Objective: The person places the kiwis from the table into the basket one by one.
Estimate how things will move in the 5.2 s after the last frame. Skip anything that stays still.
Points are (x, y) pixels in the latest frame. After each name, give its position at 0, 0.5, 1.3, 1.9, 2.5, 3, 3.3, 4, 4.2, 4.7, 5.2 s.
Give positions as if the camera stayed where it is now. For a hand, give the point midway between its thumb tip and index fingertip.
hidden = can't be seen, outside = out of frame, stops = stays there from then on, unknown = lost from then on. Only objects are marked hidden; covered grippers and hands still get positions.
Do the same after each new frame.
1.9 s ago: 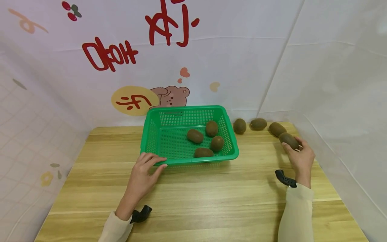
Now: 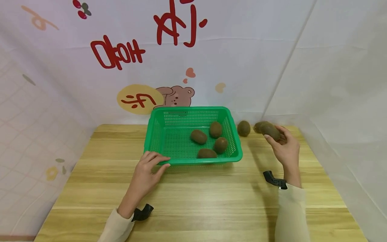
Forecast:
brown kiwi: (270, 131) (258, 128) (237, 126) (220, 126) (203, 140) stops
right hand: (272, 130) (259, 127) (238, 124) (221, 126) (221, 126) (230, 123) (236, 121) (246, 120) (248, 121) (247, 125) (246, 127)

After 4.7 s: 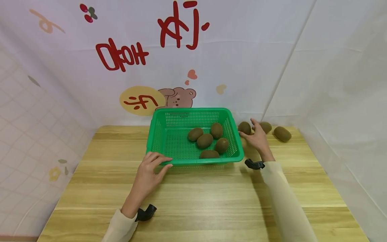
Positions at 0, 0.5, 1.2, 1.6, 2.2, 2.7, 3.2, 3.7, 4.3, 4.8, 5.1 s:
brown kiwi: (244, 128) (245, 129) (245, 128) (248, 125) (249, 121) (246, 116) (237, 112) (226, 112) (213, 125) (168, 138) (168, 138)
right hand: (247, 125) (247, 127) (248, 126) (251, 125) (251, 120) (248, 115) (238, 112) (227, 112) (219, 113) (222, 117) (226, 118)

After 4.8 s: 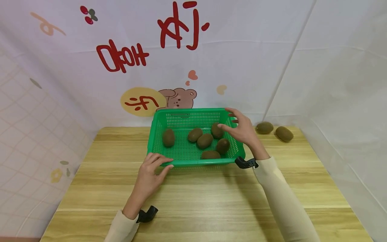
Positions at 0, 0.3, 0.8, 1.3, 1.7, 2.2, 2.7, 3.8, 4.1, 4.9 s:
right hand: (223, 117) (226, 118) (237, 120) (252, 123) (263, 124) (274, 125) (283, 128) (285, 131) stops

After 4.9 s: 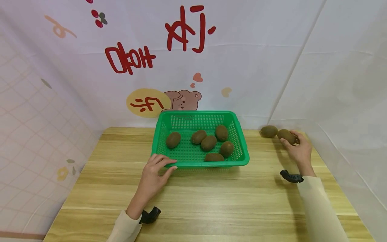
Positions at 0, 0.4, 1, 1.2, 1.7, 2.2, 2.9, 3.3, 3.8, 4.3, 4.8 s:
brown kiwi: (287, 137) (283, 137) (277, 136) (274, 135) (268, 134) (257, 132) (239, 131) (228, 133) (214, 147) stops
right hand: (289, 135) (285, 134) (279, 134) (276, 134) (268, 133) (258, 132) (240, 131) (228, 133) (222, 134) (230, 132) (241, 128)

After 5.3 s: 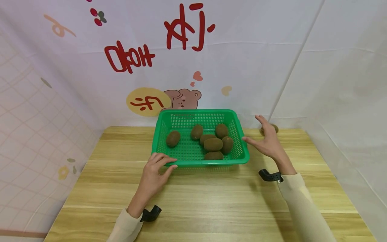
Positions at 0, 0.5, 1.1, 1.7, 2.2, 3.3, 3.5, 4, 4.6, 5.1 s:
brown kiwi: (272, 130) (272, 130) (272, 130) (270, 129) (270, 129) (266, 131) (263, 130) (258, 128) (250, 129) (238, 130)
right hand: (251, 127) (262, 126) (270, 126) (272, 127) (272, 128) (268, 130) (265, 128) (260, 127) (250, 128) (239, 131)

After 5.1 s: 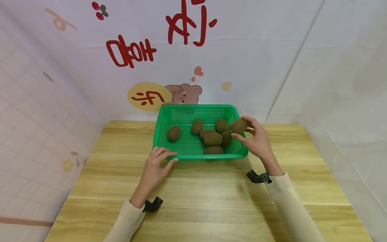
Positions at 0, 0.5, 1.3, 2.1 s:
brown kiwi: (238, 126) (225, 129) (210, 135) (182, 140)
right hand: (238, 126) (225, 129) (210, 135) (221, 134)

